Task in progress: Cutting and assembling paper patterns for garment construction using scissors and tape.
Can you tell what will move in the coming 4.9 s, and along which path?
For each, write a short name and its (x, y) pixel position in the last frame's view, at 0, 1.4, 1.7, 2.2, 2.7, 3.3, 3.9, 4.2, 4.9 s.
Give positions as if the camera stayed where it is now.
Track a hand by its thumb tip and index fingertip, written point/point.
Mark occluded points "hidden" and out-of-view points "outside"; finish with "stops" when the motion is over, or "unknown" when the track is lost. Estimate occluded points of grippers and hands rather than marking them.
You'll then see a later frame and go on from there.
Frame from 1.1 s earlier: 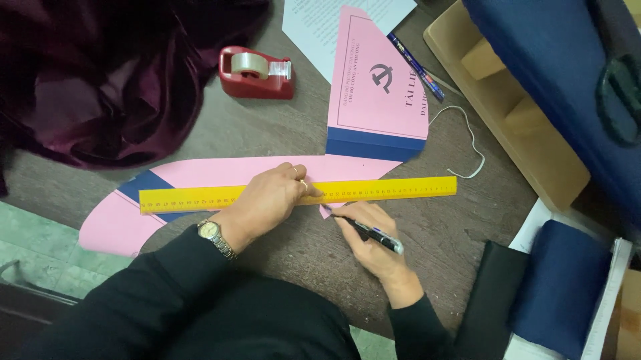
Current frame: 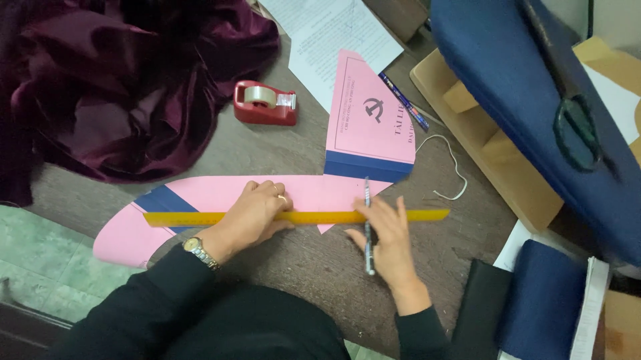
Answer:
yellow ruler: (297, 217) (460, 232) (455, 238) stops
pink paper pattern: (301, 190) (285, 198) (239, 210) (233, 192) (233, 188) (266, 197) (267, 204) (272, 208) (287, 192)
black and silver pen: (369, 228) (469, 237) (434, 191) (422, 189) (432, 201) (442, 230) (444, 252) (460, 260) (331, 103)
left hand: (289, 225)/(290, 213) (175, 226)/(164, 220) (95, 270)/(133, 266) (89, 209)/(110, 211) (91, 236)/(50, 178) (104, 175)/(122, 162) (131, 165)/(77, 101) (154, 159)/(136, 117) (172, 119)/(171, 71)
right hand: (348, 230)/(354, 206) (470, 211)/(463, 208) (424, 168)/(422, 162) (407, 168)/(405, 164) (430, 182)/(405, 190) (415, 233)/(421, 220) (424, 255)/(426, 245) (433, 249)/(440, 247) (336, 121)/(327, 91)

